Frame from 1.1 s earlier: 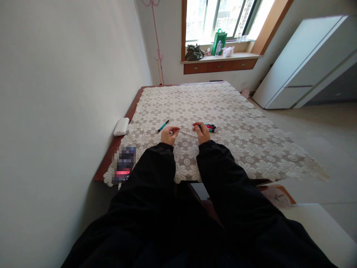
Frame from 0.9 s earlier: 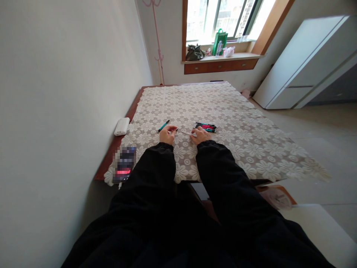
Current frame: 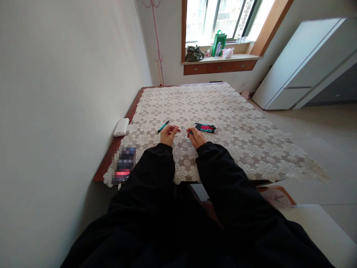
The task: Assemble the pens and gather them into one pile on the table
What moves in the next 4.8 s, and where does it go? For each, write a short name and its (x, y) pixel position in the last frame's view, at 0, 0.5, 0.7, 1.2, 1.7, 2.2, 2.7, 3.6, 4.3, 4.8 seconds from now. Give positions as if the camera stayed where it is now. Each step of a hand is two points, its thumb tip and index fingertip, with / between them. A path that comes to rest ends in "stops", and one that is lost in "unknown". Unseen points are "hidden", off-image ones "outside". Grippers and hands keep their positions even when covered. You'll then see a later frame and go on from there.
black pen grip section: hidden hidden hidden (174, 133) (175, 131) (176, 134) (181, 136) (179, 135) (182, 136) (182, 135)
left hand: (178, 127)/(177, 129) (184, 134)/(184, 134) (183, 134)/(182, 132) (175, 136)/(176, 133) (176, 137)/(177, 136) (178, 138)/(179, 137) (182, 137)/(183, 136) (175, 136)/(178, 134) (180, 137)/(183, 135) (179, 136)/(182, 135)

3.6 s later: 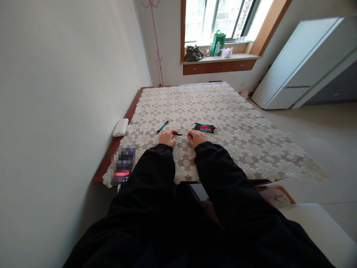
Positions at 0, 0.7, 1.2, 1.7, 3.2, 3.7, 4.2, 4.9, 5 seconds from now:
teal and black pen: hidden (187, 136) (186, 135) (187, 136) (184, 135) (184, 134) (204, 131) stops
teal and black pen: (162, 127) (162, 127) (162, 127) (162, 127) (162, 127) (162, 127) (164, 126) (172, 129) (176, 128)
left hand: (175, 136)/(177, 134) (179, 137)/(183, 136) (179, 137)/(182, 135) (178, 137)/(181, 134) (176, 134)/(174, 130) (177, 133)/(172, 129) (170, 136)/(168, 130) (170, 133)/(170, 130) (176, 133)/(174, 129)
right hand: (188, 136)/(187, 137) (190, 139)/(185, 133) (187, 137)/(185, 135) (186, 137)/(186, 136) (187, 135)/(188, 136) (188, 134)/(188, 136) (207, 133)/(207, 131) (192, 135)/(191, 136) (187, 135)/(186, 134)

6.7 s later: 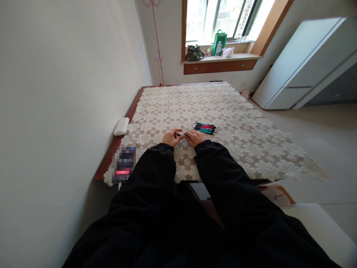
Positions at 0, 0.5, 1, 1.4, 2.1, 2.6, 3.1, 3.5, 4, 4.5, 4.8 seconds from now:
teal and black pen: (185, 135) (191, 134) (196, 129) (193, 132) (191, 136) (191, 137) (195, 134) (191, 132) stops
left hand: (184, 135)/(182, 135) (178, 131)/(176, 133) (175, 129)/(172, 129) (173, 128)/(171, 129) (177, 141)/(178, 139) (179, 140)/(180, 138) (177, 138)/(179, 136) (175, 137)/(176, 135) (175, 136)/(177, 135) (182, 141)/(182, 139) (185, 140)/(185, 138)
right hand: (184, 137)/(183, 136) (188, 134)/(186, 134) (195, 131)/(192, 131) (191, 134)/(187, 134) (190, 137)/(189, 138) (195, 136)/(193, 136) (197, 132)/(193, 132) (194, 131)/(193, 130) (190, 136)/(189, 136) (191, 136)/(191, 135) (186, 139)/(187, 139)

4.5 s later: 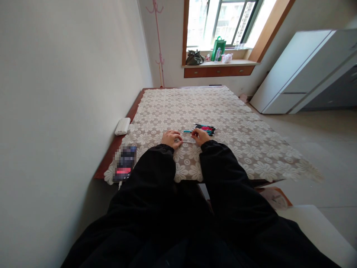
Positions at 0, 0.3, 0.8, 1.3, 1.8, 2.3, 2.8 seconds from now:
teal and black pen: (190, 132) (190, 132) (190, 132) (191, 135) (187, 136) (186, 137) (202, 127)
right hand: (191, 137)/(191, 136) (186, 140)/(187, 140) (191, 140)/(189, 139) (192, 136)/(192, 135) (190, 137)/(187, 136) (188, 138)/(186, 137) (199, 127)/(198, 128)

